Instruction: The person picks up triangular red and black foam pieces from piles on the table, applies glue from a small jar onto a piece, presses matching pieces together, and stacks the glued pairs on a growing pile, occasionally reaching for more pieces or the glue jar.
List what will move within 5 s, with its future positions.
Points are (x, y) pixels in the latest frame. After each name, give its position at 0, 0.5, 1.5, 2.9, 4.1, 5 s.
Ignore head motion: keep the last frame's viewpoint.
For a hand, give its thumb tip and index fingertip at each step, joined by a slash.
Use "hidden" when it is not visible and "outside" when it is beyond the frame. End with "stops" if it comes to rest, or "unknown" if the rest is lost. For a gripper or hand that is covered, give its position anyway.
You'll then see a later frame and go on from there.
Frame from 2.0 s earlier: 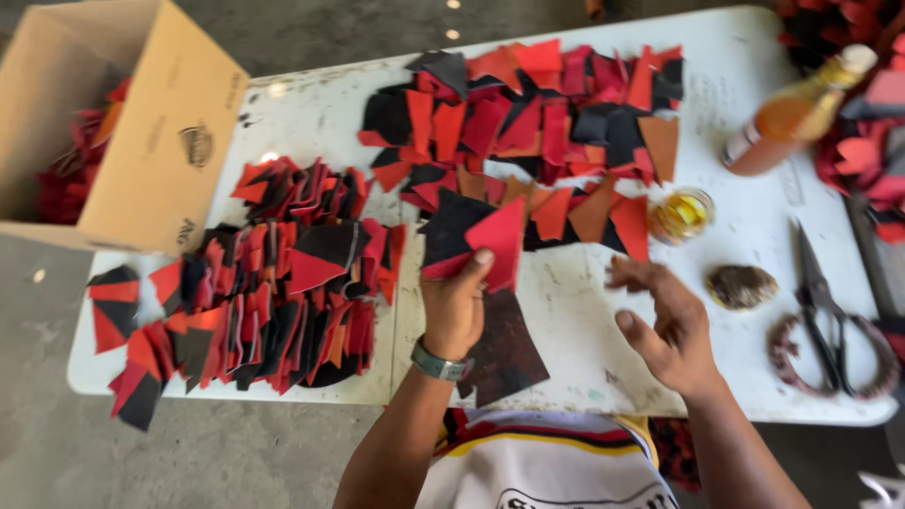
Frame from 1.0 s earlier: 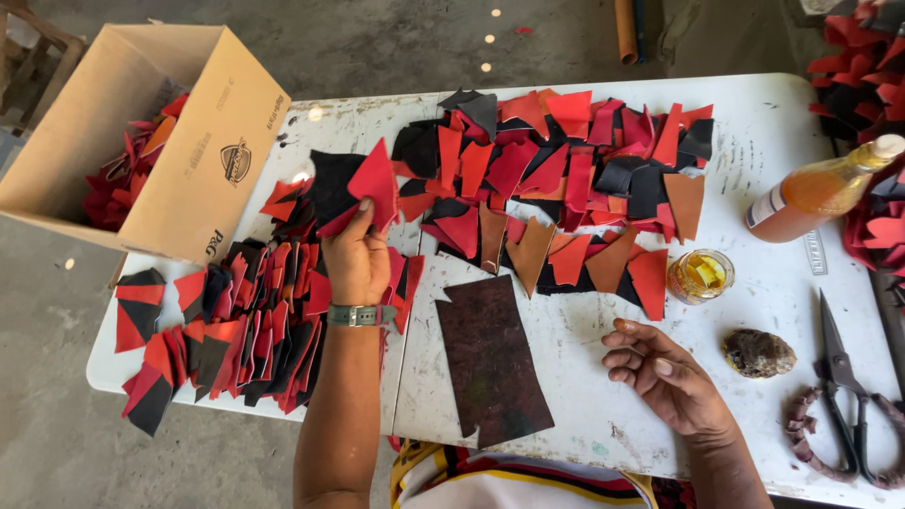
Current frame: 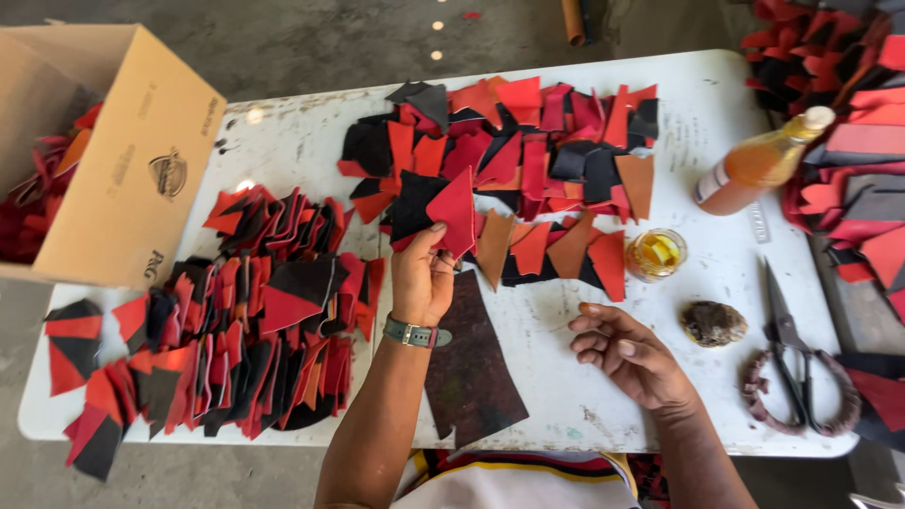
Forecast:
black and crimson patchwork piece: (433, 212) (530, 314) (499, 359) (504, 256) stops
small glass glue jar: (655, 254) (655, 254) outside (571, 331) stops
charcoal and red patchwork piece: (298, 293) (298, 293) (298, 293) (298, 293) (210, 302) (359, 395)
left hand: (437, 224)/(431, 232) (536, 338)/(530, 324) (513, 386)/(512, 381) (375, 426)/(361, 381) (217, 317)/(212, 298) (363, 376)/(359, 363)
right hand: (627, 346)/(585, 310) (635, 399)/(692, 365) outside/(588, 481) (437, 441)/(455, 379) (454, 447)/(466, 384) (408, 382)/(445, 304)

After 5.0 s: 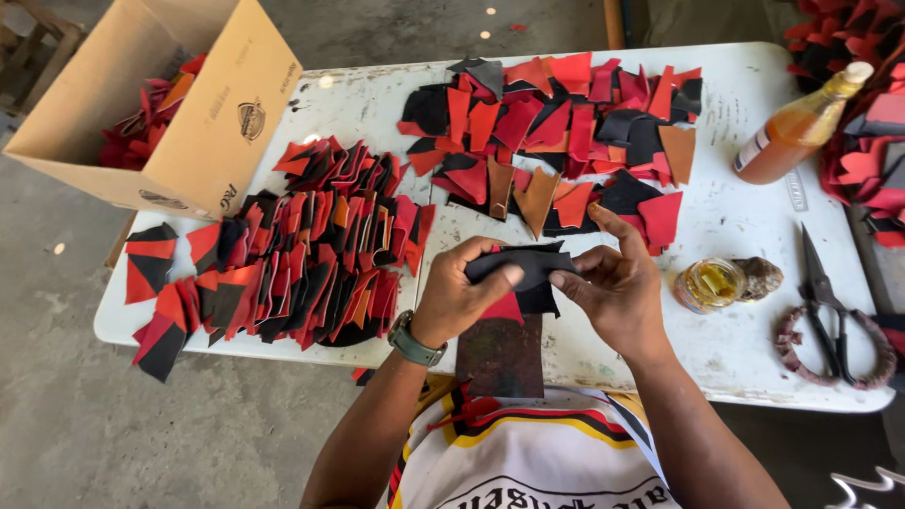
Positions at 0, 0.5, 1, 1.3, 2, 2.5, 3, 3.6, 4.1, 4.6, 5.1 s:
charcoal and red patchwork piece: (518, 277) (525, 273) (551, 193) (542, 192) (518, 264) (484, 239) (470, 212) (488, 188) (477, 192) (476, 199) (471, 193)
left hand: (515, 267)/(508, 259) (523, 268)/(516, 244) (548, 235)/(534, 206) (536, 228)/(537, 213) (492, 288)/(494, 276) (489, 274)/(491, 259) (487, 249)/(494, 234) (520, 243)/(520, 220) (502, 240)/(512, 221) (493, 246)/(510, 230) (486, 239)/(504, 224)
right hand: (554, 279)/(592, 212) (560, 281)/(584, 213) (581, 245)/(606, 212) (564, 248)/(586, 217) (523, 285)/(536, 225) (668, 292)/(685, 250) (673, 296)/(686, 248) (536, 216)/(563, 167) (543, 212)/(570, 156) (542, 229)/(541, 178) (524, 252)/(527, 197)

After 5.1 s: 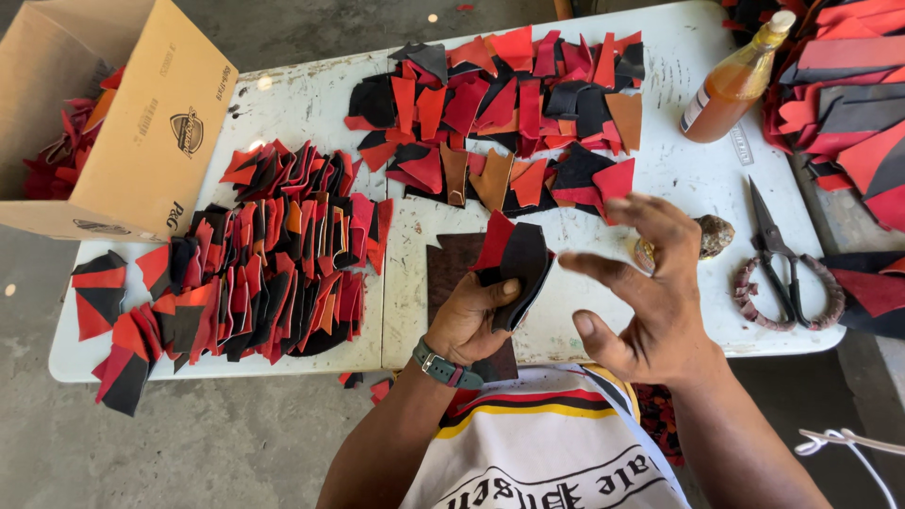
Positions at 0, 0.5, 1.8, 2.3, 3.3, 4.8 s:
charcoal and red patchwork piece: (513, 263) (506, 256) (464, 266) (489, 246) (493, 236) (485, 232)
left hand: (512, 283)/(525, 262) (506, 275)/(519, 260) (470, 284)/(475, 270) (497, 267)/(506, 247) (505, 254)/(512, 240) (497, 249)/(506, 231)
right hand: (570, 312)/(565, 254) (562, 313)/(563, 249) (639, 296)/(657, 253) (623, 366)/(615, 300) (530, 343)/(527, 293) (526, 373)/(510, 312)

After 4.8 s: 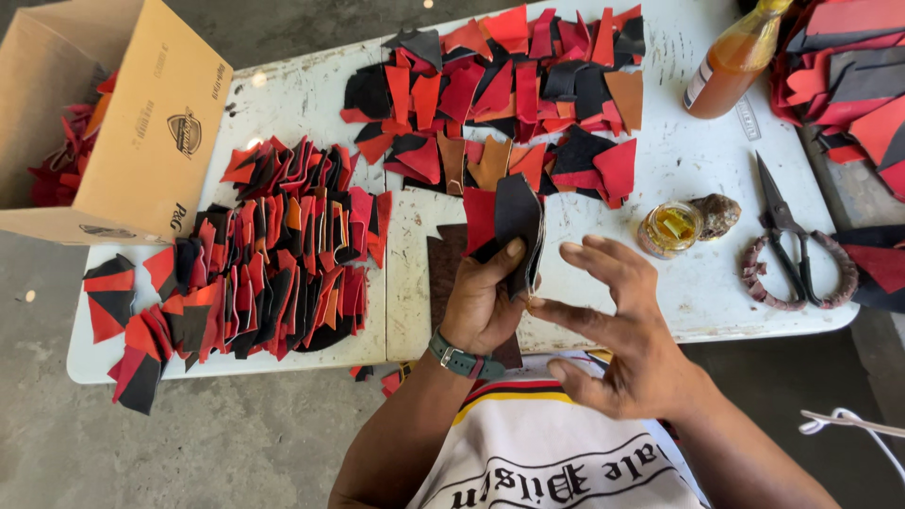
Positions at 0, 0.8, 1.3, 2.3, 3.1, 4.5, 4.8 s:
charcoal and red patchwork piece: (503, 228) (508, 239) (500, 236) (505, 234) (557, 139) (576, 145) (576, 145)
left hand: (515, 245)/(524, 226) (513, 255)/(521, 246) (516, 251)/(519, 229) (515, 254)/(516, 230) (567, 155)/(549, 135) (393, 263)/(386, 264) (217, 288)/(214, 285)
right hand: (551, 368)/(534, 309) (556, 311)/(559, 260) (571, 337)/(553, 291) (584, 257)/(574, 208) (606, 308)/(601, 282) (591, 266)/(588, 246) (597, 270)/(597, 255)

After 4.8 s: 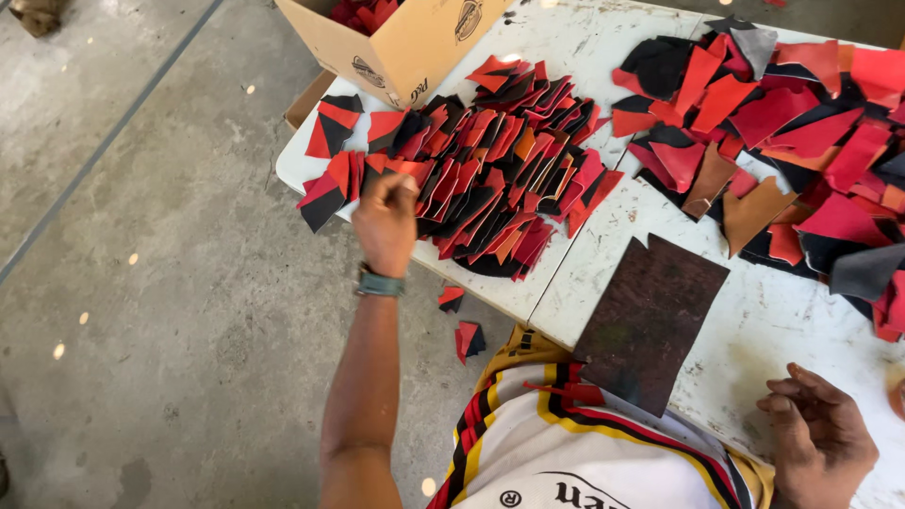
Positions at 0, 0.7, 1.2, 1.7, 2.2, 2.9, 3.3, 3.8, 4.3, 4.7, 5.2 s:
orange-red and black patchwork piece: (396, 177) (389, 186) (384, 184) (574, 286) (820, 333) (685, 356) (675, 348) (677, 343) (705, 331) (738, 344) (768, 367)
left hand: (415, 183)/(413, 179) (422, 206)/(408, 193) (374, 175)/(372, 176) (543, 263)/(544, 257) (767, 418)/(791, 357) (675, 328)/(668, 325) (656, 315)/(654, 317) (657, 315)/(663, 318) (712, 336)/(730, 311) (735, 349)/(761, 328) (765, 368)/(794, 351)
right hand: (783, 400)/(794, 385) (772, 402)/(786, 380) (766, 401)/(780, 382) (716, 372)/(787, 311) (892, 347)/outside outside (899, 493)/outside (898, 485)/(903, 447) outside outside outside

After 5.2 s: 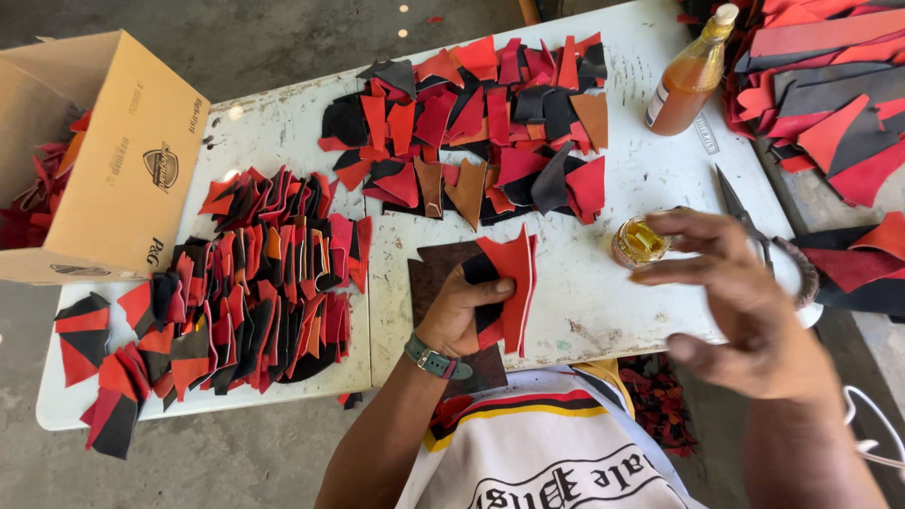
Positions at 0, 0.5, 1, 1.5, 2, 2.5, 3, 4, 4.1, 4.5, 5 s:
orange-red and black patchwork piece: (502, 288) (514, 303) (508, 301) (499, 295) (499, 298) (492, 294) (488, 291) (477, 291) (476, 291) (482, 276) (483, 259)
left hand: (506, 288)/(518, 263) (518, 297)/(534, 273) (511, 298)/(523, 275) (506, 294)/(518, 265) (506, 298)/(518, 268) (499, 291)/(510, 265) (491, 289)/(503, 262) (478, 292)/(477, 267) (480, 290)/(479, 267) (487, 274)/(484, 254) (487, 258)/(487, 237)
right hand: (668, 349)/(642, 283) (584, 323)/(558, 253) (563, 323)/(556, 251) (566, 350)/(540, 282) (548, 357)/(529, 283) (544, 374)/(525, 298) (541, 368)/(533, 304) (648, 268)/(649, 237) (647, 266)/(648, 238) (619, 279)/(628, 246) (568, 377)/(534, 294)

